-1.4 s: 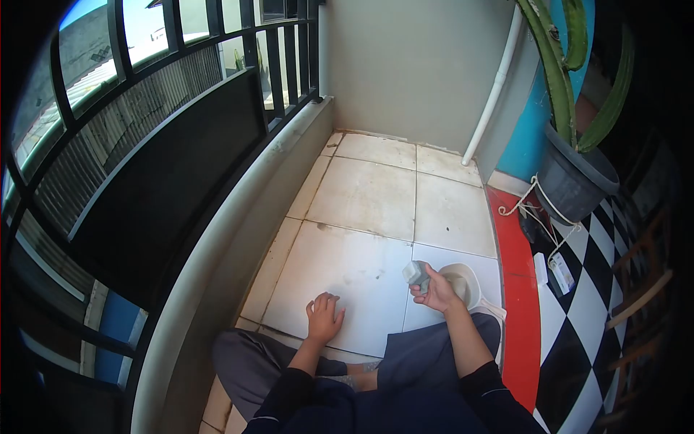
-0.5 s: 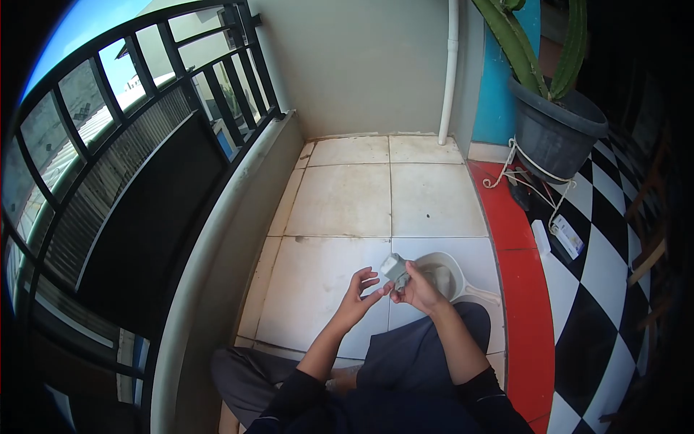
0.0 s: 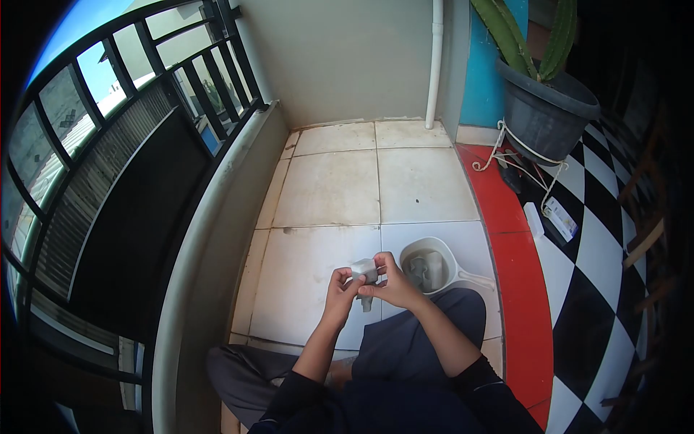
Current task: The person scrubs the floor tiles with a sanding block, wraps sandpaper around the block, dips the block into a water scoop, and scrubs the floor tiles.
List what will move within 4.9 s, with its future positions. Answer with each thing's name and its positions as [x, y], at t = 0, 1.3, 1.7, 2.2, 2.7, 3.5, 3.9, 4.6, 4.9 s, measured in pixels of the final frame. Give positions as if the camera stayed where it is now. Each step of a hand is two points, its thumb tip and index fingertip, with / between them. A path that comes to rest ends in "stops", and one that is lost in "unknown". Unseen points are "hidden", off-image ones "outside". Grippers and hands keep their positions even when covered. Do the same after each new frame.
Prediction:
small white sanding block: [364, 270] [371, 252] [381, 249] [382, 248] [388, 247] [386, 255] [391, 261] [393, 267] [407, 262]
gray sandpaper sheet: [367, 281] [376, 266] [381, 263] [376, 268] [379, 268] [384, 277] [394, 282] [394, 287] [407, 284]
long white block: [534, 219] [534, 219] [534, 219] [534, 219] [534, 219] [534, 219] [534, 217] [539, 228] [539, 239]
left hand: [360, 274]/[355, 268] [375, 259]/[365, 254] [373, 256]/[373, 252] [358, 253]/[366, 255] [364, 255]/[376, 256] [381, 259]/[383, 257] [383, 264]/[390, 263] [385, 268]/[392, 269] [399, 264]/[404, 264]
right hand: [362, 282]/[375, 257] [380, 261]/[381, 252] [379, 266]/[386, 254] [381, 261]/[388, 254] [395, 249]/[390, 245] [398, 256]/[402, 249] [512, 224]/[525, 217] [529, 236]/[535, 232] [497, 239]/[498, 237]

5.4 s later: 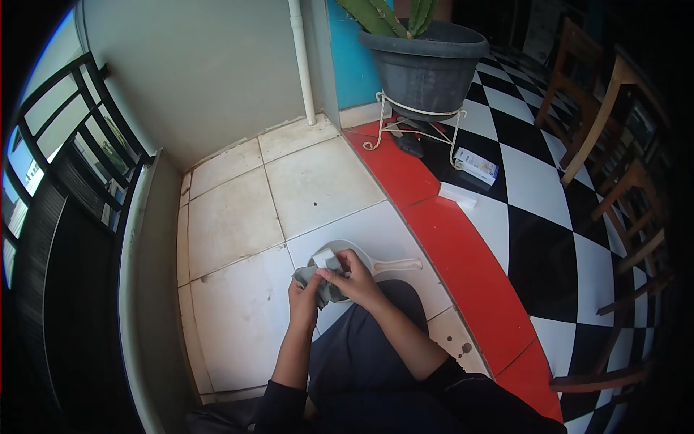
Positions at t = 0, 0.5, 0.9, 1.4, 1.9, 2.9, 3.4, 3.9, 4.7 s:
small white sanding block: [325, 259] [333, 248] [346, 240] [361, 237] [366, 240] [330, 252] [325, 254] [323, 263] [316, 258]
gray sandpaper sheet: [321, 282] [329, 275] [334, 270] [336, 269] [326, 273] [318, 276] [320, 277] [324, 284] [322, 274]
left hand: [316, 268]/[318, 269] [317, 262]/[321, 263] [321, 253]/[328, 253] [322, 259]/[324, 255] [308, 262]/[313, 260] [319, 265]/[317, 269] [327, 264]/[317, 264] [321, 268]/[316, 269] [317, 264]/[306, 270]
right hand: [324, 267]/[332, 253] [343, 247]/[345, 241] [343, 244]/[345, 239] [373, 232]/[358, 237] [375, 233]/[360, 238] [332, 254]/[336, 242] [338, 249]/[334, 244] [344, 258]/[330, 249] [328, 262]/[330, 258]

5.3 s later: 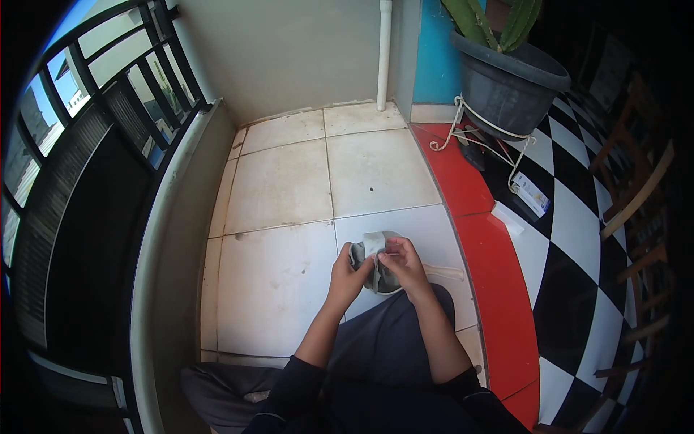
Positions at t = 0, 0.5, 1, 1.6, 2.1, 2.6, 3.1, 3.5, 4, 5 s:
small white sanding block: [374, 244] [380, 245] [377, 244] [366, 243] [390, 240] [377, 240] [354, 241] [373, 242] [381, 246] [378, 263]
gray sandpaper sheet: [375, 263] [378, 264] [376, 257] [367, 256] [382, 259] [376, 252] [363, 256] [380, 262] [386, 266] [379, 264]
left hand: [373, 253]/[363, 254] [365, 253]/[369, 259] [370, 256]/[370, 262] [361, 254]/[363, 249] [364, 257]/[370, 261] [373, 255]/[372, 261] [360, 251]/[360, 243] [373, 254]/[377, 244] [381, 258]/[379, 246] [312, 328]/[311, 319]
right hand: [382, 251]/[384, 242] [385, 248]/[391, 243] [379, 254]/[391, 243] [373, 259]/[382, 245] [396, 242]/[400, 238] [381, 253]/[392, 240] [380, 259]/[377, 248] [395, 243]/[373, 241] [400, 239]/[373, 239] [374, 270]/[377, 251]

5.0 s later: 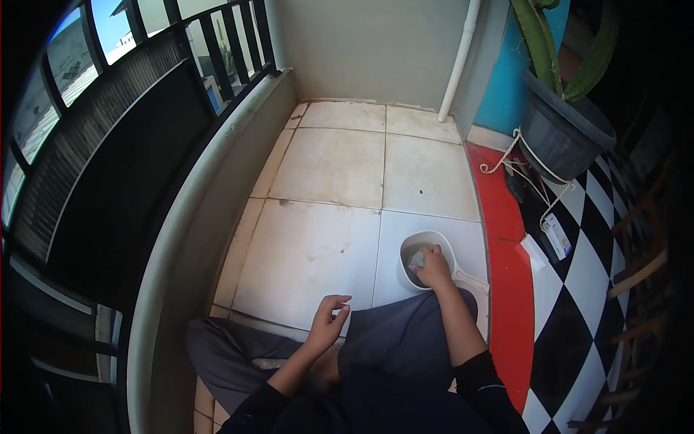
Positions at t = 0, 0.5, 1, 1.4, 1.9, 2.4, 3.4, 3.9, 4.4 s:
small white sanding block: [419, 259] [422, 261] [401, 244] [447, 246] [424, 259] [424, 262] [303, 261] [306, 214] [301, 227]
gray sandpaper sheet: [420, 260] [423, 261] [404, 243] [446, 248] [428, 257] [425, 262] [303, 261] [306, 214] [301, 227]
left hand: [348, 304]/[349, 296] [300, 310]/[304, 304] [272, 296]/[274, 291] [284, 295]/[285, 291] [285, 297]/[285, 293] [283, 298]/[283, 294] [287, 304]/[287, 299] [298, 304]/[297, 300] [300, 303]/[300, 299]
right hand: [413, 265]/[420, 248] [417, 266]/[424, 248] [401, 242]/[407, 226] [438, 254]/[445, 239] [423, 258]/[423, 243] [420, 260]/[424, 250] [304, 268]/[300, 250] [301, 221]/[302, 205] [300, 237]/[296, 220]

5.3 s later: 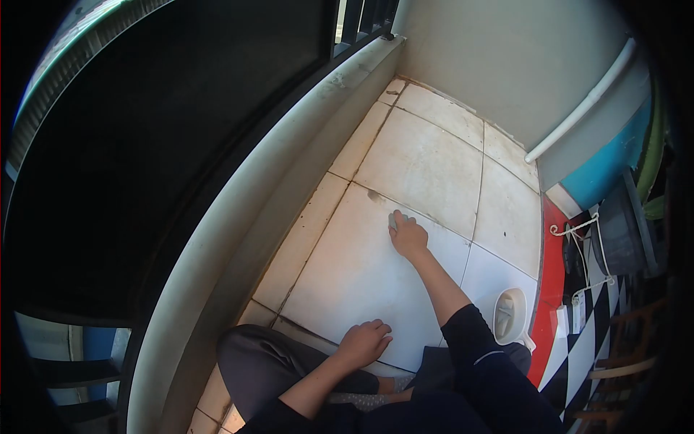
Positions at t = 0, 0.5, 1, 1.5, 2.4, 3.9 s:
small white sanding block: [397, 220] [398, 210] [396, 207] [398, 210] [412, 231] [377, 207]
gray sandpaper sheet: [397, 220] [398, 210] [396, 207] [398, 210] [412, 231] [377, 207]
right hand: [390, 226]/[397, 212] [391, 215]/[398, 202] [389, 211]/[396, 199] [389, 215]/[395, 202] [404, 235]/[410, 220] [369, 214]/[375, 201]

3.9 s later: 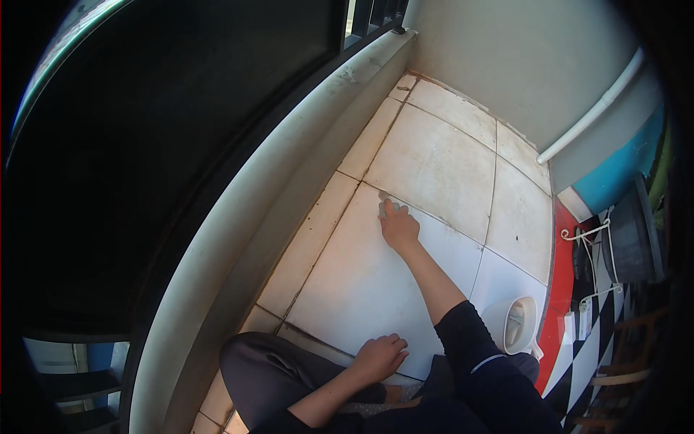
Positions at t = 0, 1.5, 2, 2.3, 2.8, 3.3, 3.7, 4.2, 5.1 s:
small white sanding block: [388, 209] [362, 184] [370, 186] [379, 188] [370, 185] [365, 179] [388, 195] [412, 317] [401, 329]
gray sandpaper sheet: [388, 209] [362, 184] [370, 186] [379, 188] [370, 185] [365, 179] [388, 195] [412, 317] [401, 329]
left hand: [405, 351]/[402, 345] [408, 354]/[405, 348] [410, 355]/[407, 350] [406, 353]/[402, 347] [405, 352]/[402, 347] [407, 355]/[403, 350] [404, 349]/[401, 345] [390, 333]/[389, 328] [415, 336]/[413, 318]
right hand: [380, 217]/[387, 203] [356, 186]/[366, 177] [362, 188]/[373, 180] [367, 192]/[378, 183] [363, 188]/[373, 178] [358, 184]/[368, 174] [379, 198]/[391, 188] [401, 318]/[421, 302] [433, 336]/[428, 314]

